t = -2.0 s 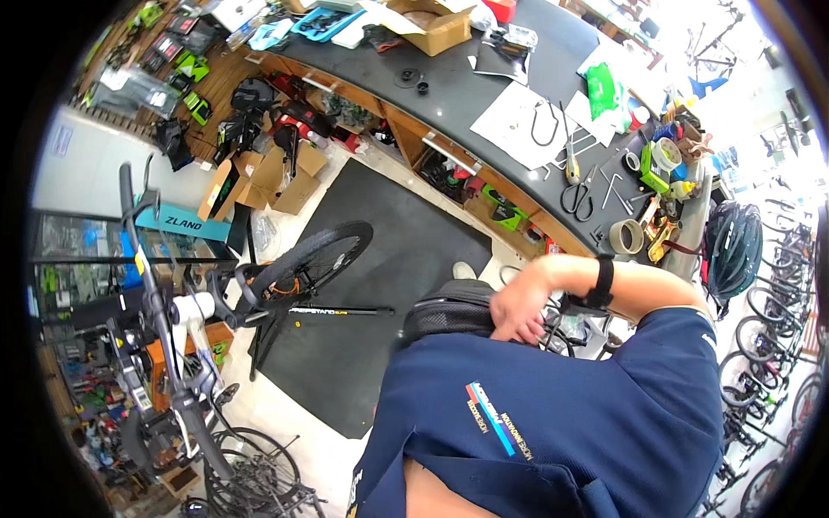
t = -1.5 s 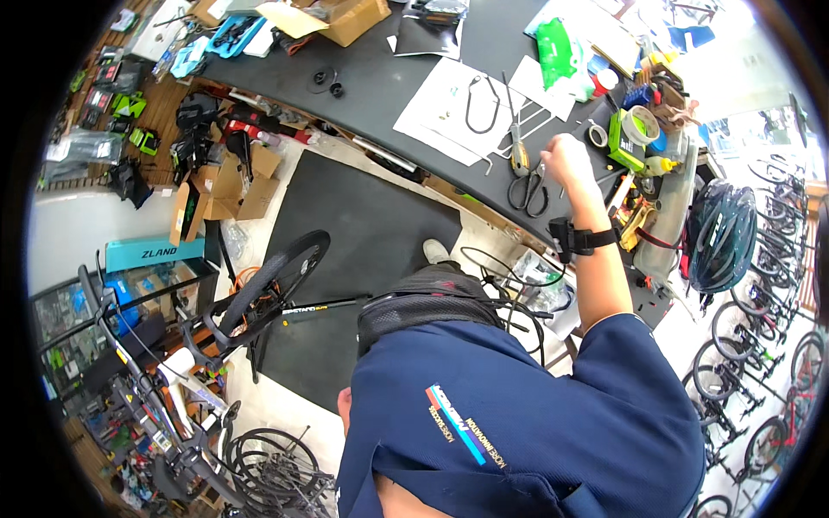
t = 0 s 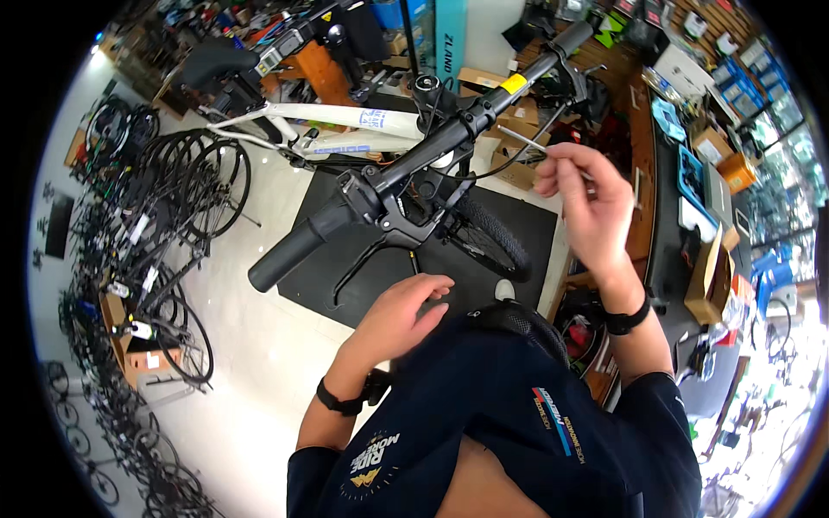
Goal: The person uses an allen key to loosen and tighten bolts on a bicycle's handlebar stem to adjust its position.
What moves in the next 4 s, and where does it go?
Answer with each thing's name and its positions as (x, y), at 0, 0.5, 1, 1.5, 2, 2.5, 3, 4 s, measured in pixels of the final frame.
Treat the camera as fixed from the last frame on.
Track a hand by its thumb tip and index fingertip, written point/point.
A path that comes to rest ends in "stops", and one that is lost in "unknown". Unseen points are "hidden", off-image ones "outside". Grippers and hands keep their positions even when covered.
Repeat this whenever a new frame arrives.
silver L-shaped allen key: (534, 145) (524, 128) (523, 126) (532, 136) (532, 139) (530, 146) (527, 140) (532, 145)
left hand: (443, 307)/(449, 282) (513, 204)/(504, 176) (515, 140)/(537, 134) (510, 117)/(526, 129) (508, 114)/(526, 125) (504, 114)/(526, 128) (506, 135)/(521, 148) (481, 125)/(493, 143)
right hand: (557, 164)/(549, 150) (526, 159)/(522, 139) (534, 154)/(529, 139) (546, 164)/(541, 140) (554, 156)/(576, 184) (542, 151)/(542, 178) (526, 145)/(555, 149) (507, 139)/(522, 156)

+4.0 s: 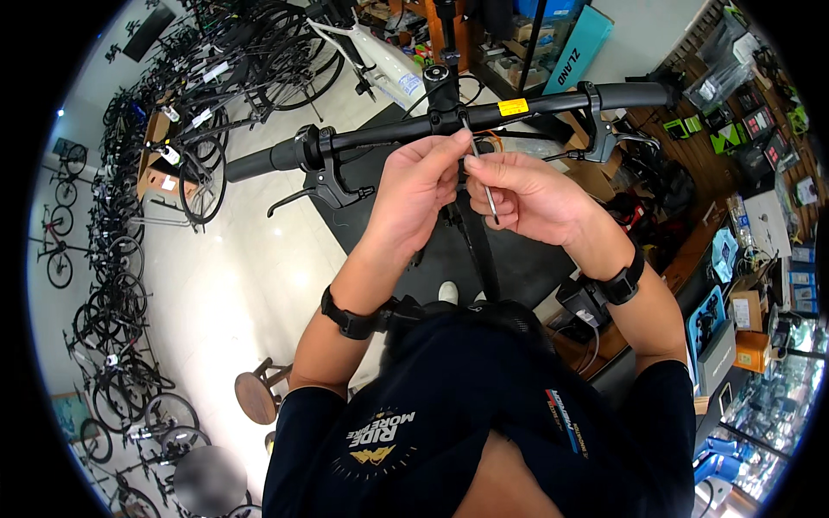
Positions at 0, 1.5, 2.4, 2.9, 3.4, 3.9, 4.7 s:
silver L-shaped allen key: (483, 175) (454, 196) stops
left hand: (459, 133)/(468, 155) (443, 162)/(462, 177) (456, 159)/(455, 181) (446, 157)/(453, 178) (455, 162)/(445, 182) (444, 163)/(458, 172) (449, 156)/(467, 166)
right hand: (472, 157)/(483, 181) (450, 193)/(451, 224) (448, 227)/(450, 235) (481, 204)/(452, 242) (441, 241)/(467, 240) (450, 229)/(434, 234) (451, 202)/(447, 223)

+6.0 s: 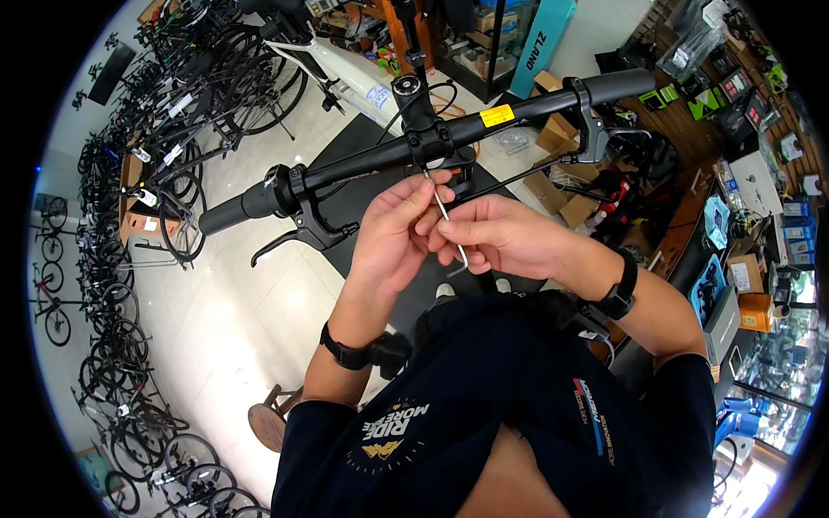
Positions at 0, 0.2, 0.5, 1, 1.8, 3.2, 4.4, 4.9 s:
silver L-shaped allen key: (447, 220) (440, 224) (445, 222) (472, 213) (468, 206) (466, 210) (478, 210) (471, 210)
left hand: (427, 169)/(448, 182) (422, 179)/(440, 191) (424, 169)/(442, 175) (422, 172)/(445, 169) (457, 174)/(464, 184) (450, 176)/(471, 185) (465, 176)/(474, 184) (459, 173)/(471, 180)
right hand: (440, 220)/(438, 247) (433, 225)/(426, 251) (441, 222)/(444, 245) (467, 214)/(476, 237) (477, 232)/(478, 259) (473, 255)/(459, 260) (455, 261)/(472, 256) (474, 238)/(475, 248)

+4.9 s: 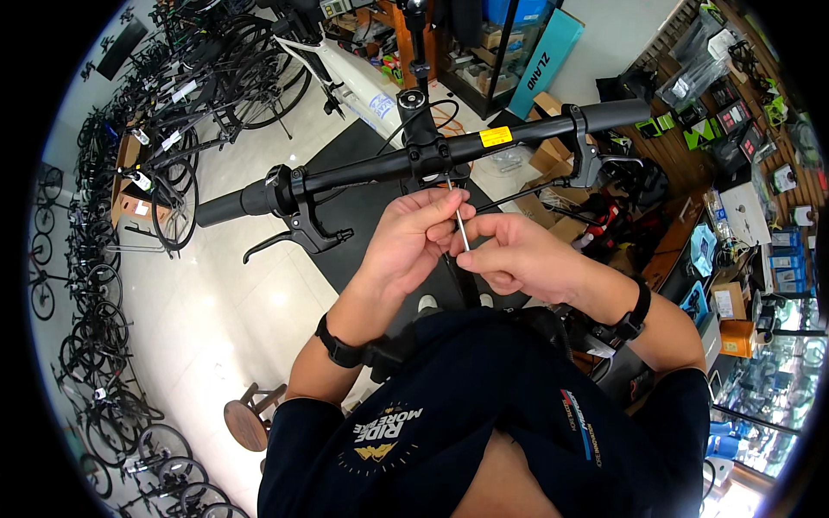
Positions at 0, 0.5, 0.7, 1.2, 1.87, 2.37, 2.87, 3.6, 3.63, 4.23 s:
left hand: (453, 189)/(463, 196) (450, 189)/(468, 193) (447, 192)/(465, 193) (451, 195)/(454, 205) (446, 196)/(467, 200) (415, 192)/(434, 188) (399, 153)/(446, 157) stops
right hand: (463, 252)/(462, 262) (505, 248)/(463, 262) (507, 228)/(481, 259) (457, 271)/(473, 255) (460, 225)/(452, 243) (453, 226)/(460, 246) (455, 216)/(457, 237) (452, 215)/(447, 236) (453, 217)/(447, 237) (462, 219)/(454, 244)

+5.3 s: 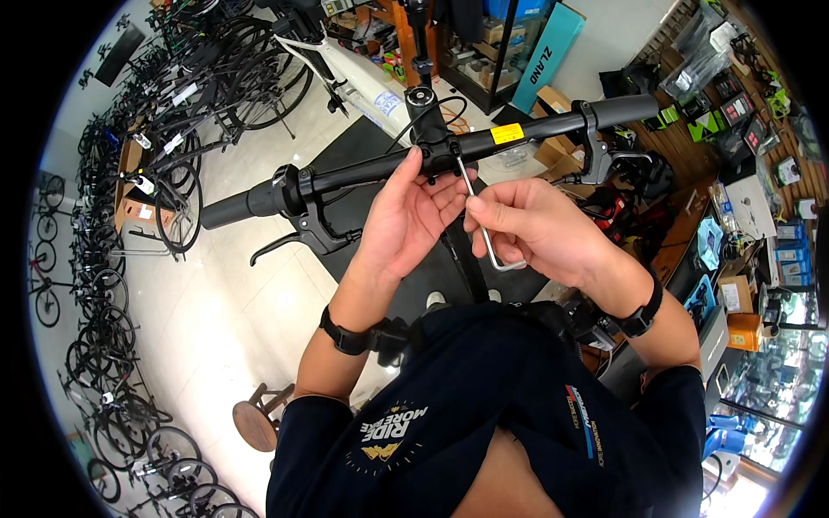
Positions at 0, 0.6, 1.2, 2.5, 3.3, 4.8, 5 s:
silver L-shaped allen key: (479, 216) (449, 215) (447, 211) (445, 213) (443, 214) stops
left hand: (409, 149)/(454, 155) (400, 153)/(461, 165) (421, 188)/(433, 200) (432, 174)/(441, 197) (397, 168)/(450, 170) (409, 132)/(465, 144) (413, 134)/(470, 149)
right hand: (471, 198)/(471, 226) (444, 198)/(442, 222) (436, 194)/(440, 221) (434, 259)/(441, 268) (448, 208)/(432, 231) (437, 223)/(423, 235) (443, 243)/(412, 229)

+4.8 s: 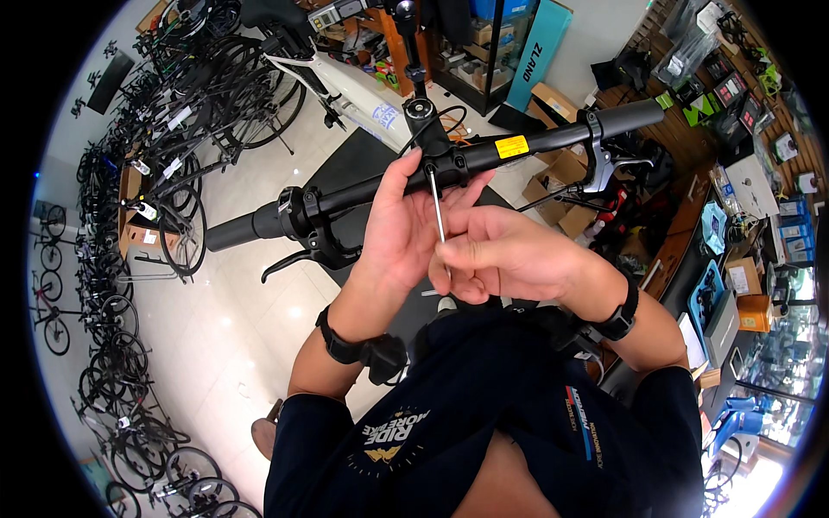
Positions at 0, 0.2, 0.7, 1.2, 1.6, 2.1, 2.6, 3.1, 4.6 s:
silver L-shaped allen key: (440, 227) (445, 227) (443, 229) (440, 227) (457, 223) (467, 227) (458, 227) stops
left hand: (410, 147)/(466, 154) (415, 149)/(472, 159) (416, 142)/(483, 152) (407, 137)/(475, 140) (427, 143)/(497, 149) (435, 146)/(497, 155) (440, 145)/(507, 157) (421, 142)/(506, 152) (435, 144)/(501, 151)
right hand: (446, 239)/(432, 250) (453, 258)/(421, 245) (452, 267)/(439, 255) (443, 249)/(434, 276) (461, 278)/(486, 289) (466, 241)/(468, 262) (443, 242)/(460, 256) (433, 237)/(463, 255) (433, 209)/(467, 244)

